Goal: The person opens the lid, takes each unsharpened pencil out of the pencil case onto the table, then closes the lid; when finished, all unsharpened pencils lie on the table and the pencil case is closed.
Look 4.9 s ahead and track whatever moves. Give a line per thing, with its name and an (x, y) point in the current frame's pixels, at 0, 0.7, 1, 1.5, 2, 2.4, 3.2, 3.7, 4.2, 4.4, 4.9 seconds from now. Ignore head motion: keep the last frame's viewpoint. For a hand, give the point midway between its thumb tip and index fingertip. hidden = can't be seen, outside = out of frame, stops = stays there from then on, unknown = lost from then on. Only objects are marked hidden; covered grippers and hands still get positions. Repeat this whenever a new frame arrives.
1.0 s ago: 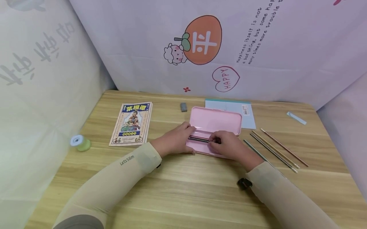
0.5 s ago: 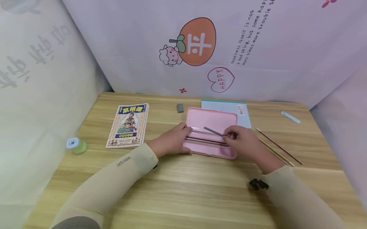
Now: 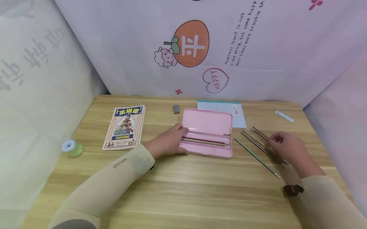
gray-green pencil: (271, 141) (263, 147) stops
right hand: (272, 140) (265, 142) (257, 138) (211, 139) (206, 140) (207, 141) (205, 142) (205, 143) (203, 144) (204, 143) (205, 141)

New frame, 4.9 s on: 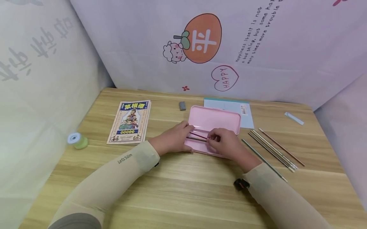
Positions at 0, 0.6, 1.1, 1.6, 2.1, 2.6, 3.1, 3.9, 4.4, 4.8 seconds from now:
red pencil: (210, 139) (263, 134) (283, 140) (281, 142) (282, 144) stops
right hand: (212, 140) (265, 135) (282, 138) (282, 139) (280, 138) (235, 137) (215, 143) (211, 142) stops

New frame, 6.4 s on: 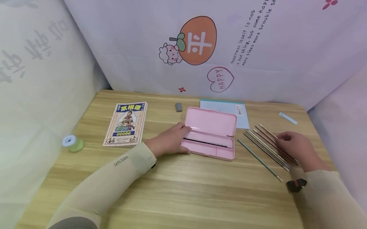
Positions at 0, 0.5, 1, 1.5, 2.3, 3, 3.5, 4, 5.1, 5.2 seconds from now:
black pencil: (206, 142) (206, 142) (206, 142) (206, 142) (205, 143) (206, 143) (206, 143) (207, 141) (285, 137) (288, 139)
right hand: (281, 139) (277, 135) (227, 136) (212, 142) (208, 145) (208, 145) (207, 145) (207, 144) (284, 136) (287, 137)

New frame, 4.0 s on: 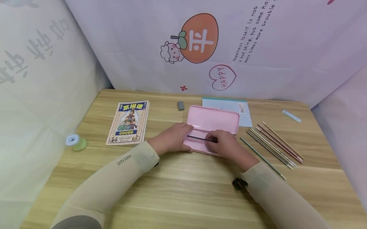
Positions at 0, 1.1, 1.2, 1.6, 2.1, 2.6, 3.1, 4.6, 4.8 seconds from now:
black pencil: (209, 140) (288, 135) (291, 137) (289, 137) (288, 139) stops
right hand: (209, 142) (287, 134) (290, 135) (289, 135) (288, 134) (274, 129) (224, 136) (237, 110) (236, 112)

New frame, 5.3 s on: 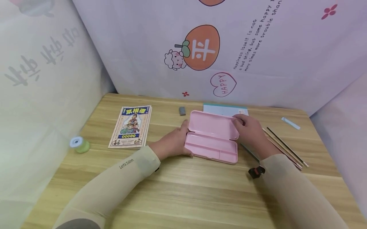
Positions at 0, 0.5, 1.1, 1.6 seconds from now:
pink pencil case: (212, 136) (212, 145) stops
right hand: (236, 119) (232, 145) (227, 152) (226, 153)

